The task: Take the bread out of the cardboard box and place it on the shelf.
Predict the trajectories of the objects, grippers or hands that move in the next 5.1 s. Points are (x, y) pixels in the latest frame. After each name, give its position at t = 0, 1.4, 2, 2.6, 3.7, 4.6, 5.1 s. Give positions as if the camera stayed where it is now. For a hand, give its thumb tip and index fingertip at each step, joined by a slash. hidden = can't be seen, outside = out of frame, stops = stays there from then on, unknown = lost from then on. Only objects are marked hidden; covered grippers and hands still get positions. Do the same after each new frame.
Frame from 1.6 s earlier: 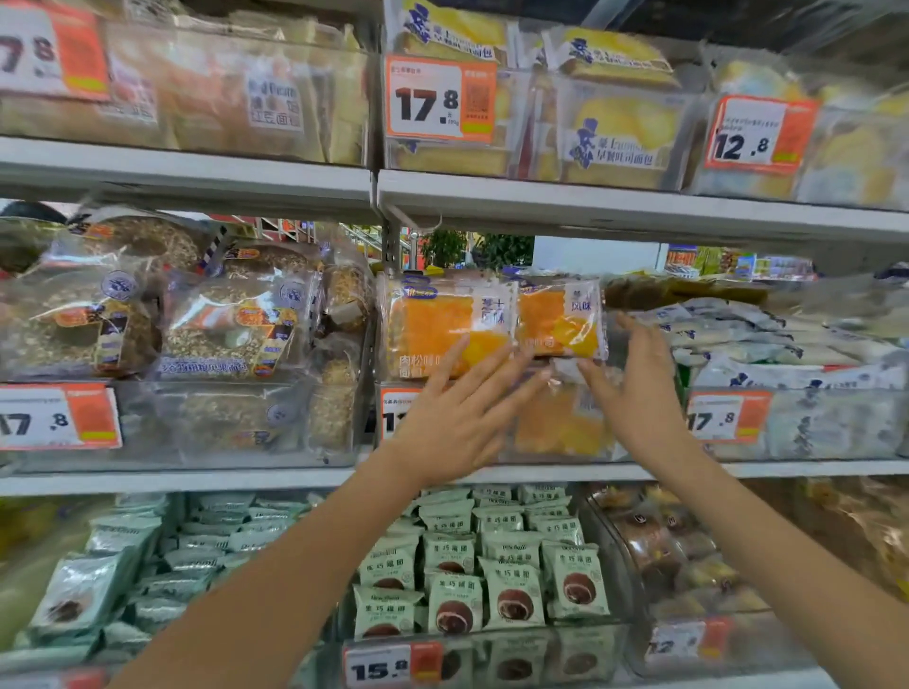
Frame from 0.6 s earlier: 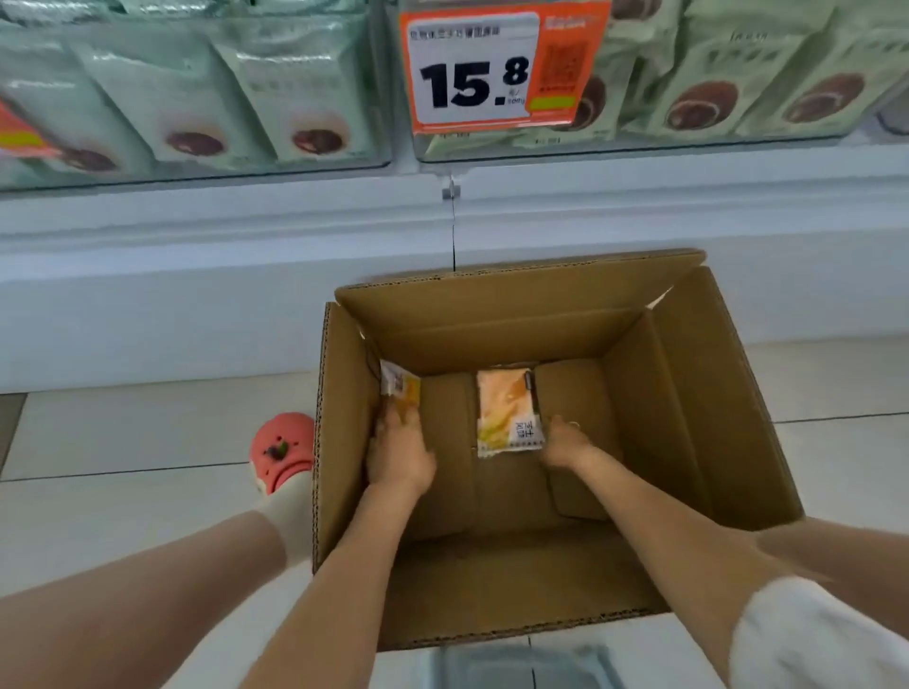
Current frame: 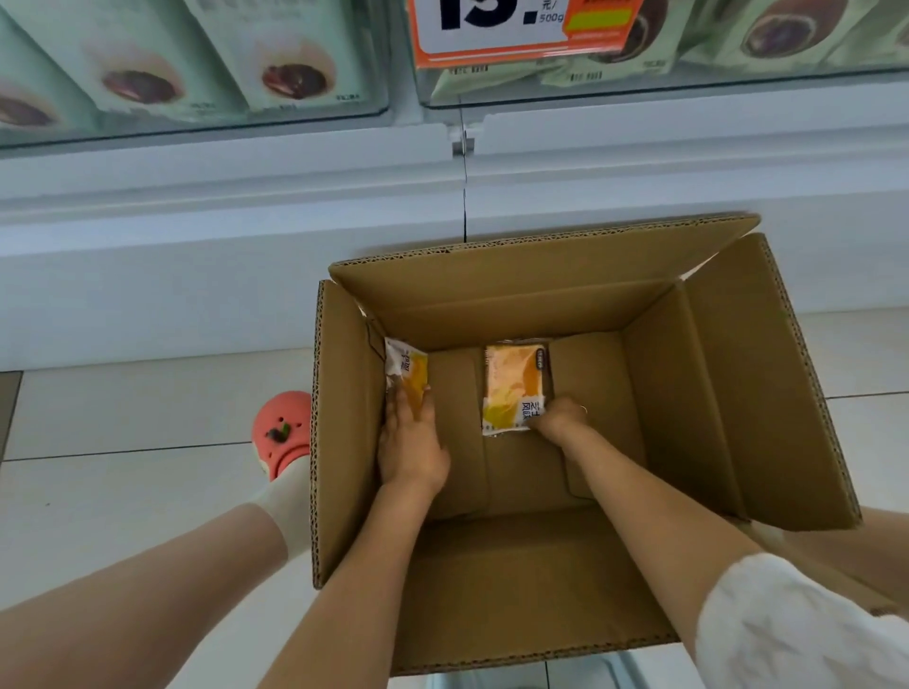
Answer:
orange toast bread packet: (513, 386) (734, 232) hidden hidden hidden hidden hidden
orange toast bread packet: (406, 372) (406, 372) (406, 372) (406, 372) (406, 372) (409, 384) (542, 408)
left hand: (438, 433)/(424, 375) (544, 57)/(550, 181) unknown
right hand: (525, 419)/(539, 410) outside unknown

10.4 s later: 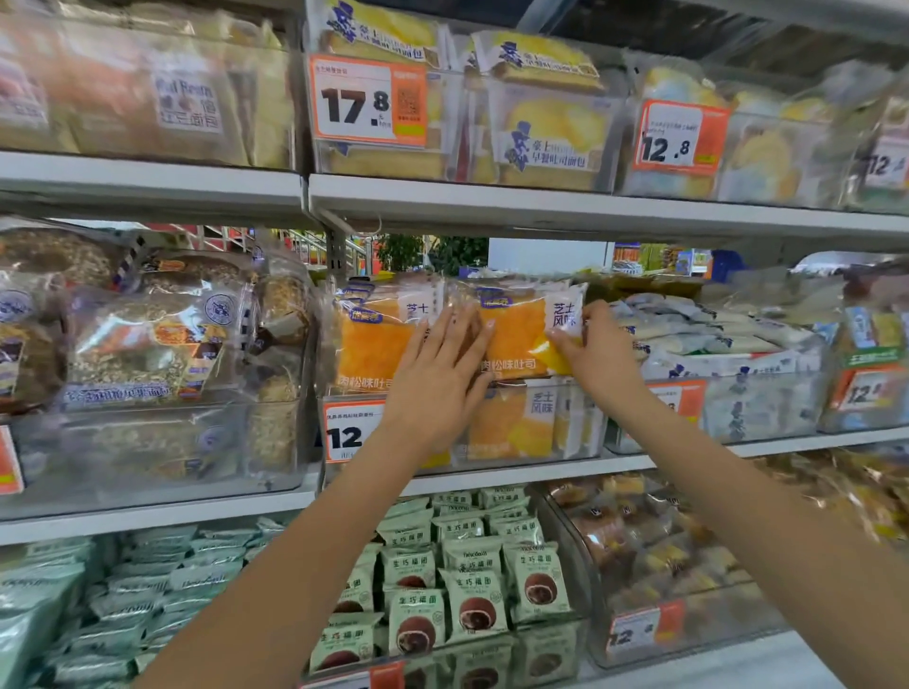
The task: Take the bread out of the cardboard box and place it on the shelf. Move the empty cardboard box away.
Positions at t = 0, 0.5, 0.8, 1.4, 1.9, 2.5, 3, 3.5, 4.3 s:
left hand: (492, 369)/(491, 316) (417, 308)/(401, 316) (403, 282)/(395, 292) (429, 310)/(413, 266) (457, 363)/(453, 303) (459, 372)/(467, 326) (393, 662)/(393, 632) outside outside
right hand: (549, 326)/(571, 317) (519, 337)/(566, 295) (519, 334)/(564, 300) (516, 324)/(573, 261) (475, 339)/(499, 285) (513, 340)/(548, 301) (534, 632)/(536, 571) outside outside

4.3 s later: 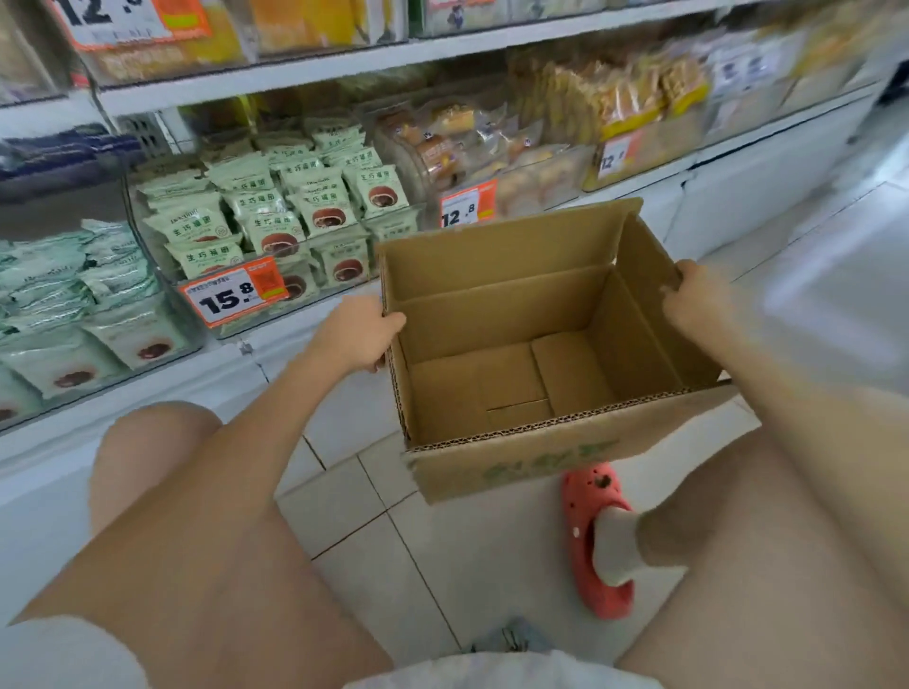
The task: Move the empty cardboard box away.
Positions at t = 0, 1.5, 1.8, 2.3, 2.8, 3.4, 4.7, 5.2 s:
brown cardboard box: (540, 355) (857, 141) outside outside outside outside outside outside
left hand: (394, 315)/(381, 346) (757, 113)/(743, 119) outside outside outside outside outside outside
right hand: (664, 285)/(668, 284) outside outside outside outside outside outside outside

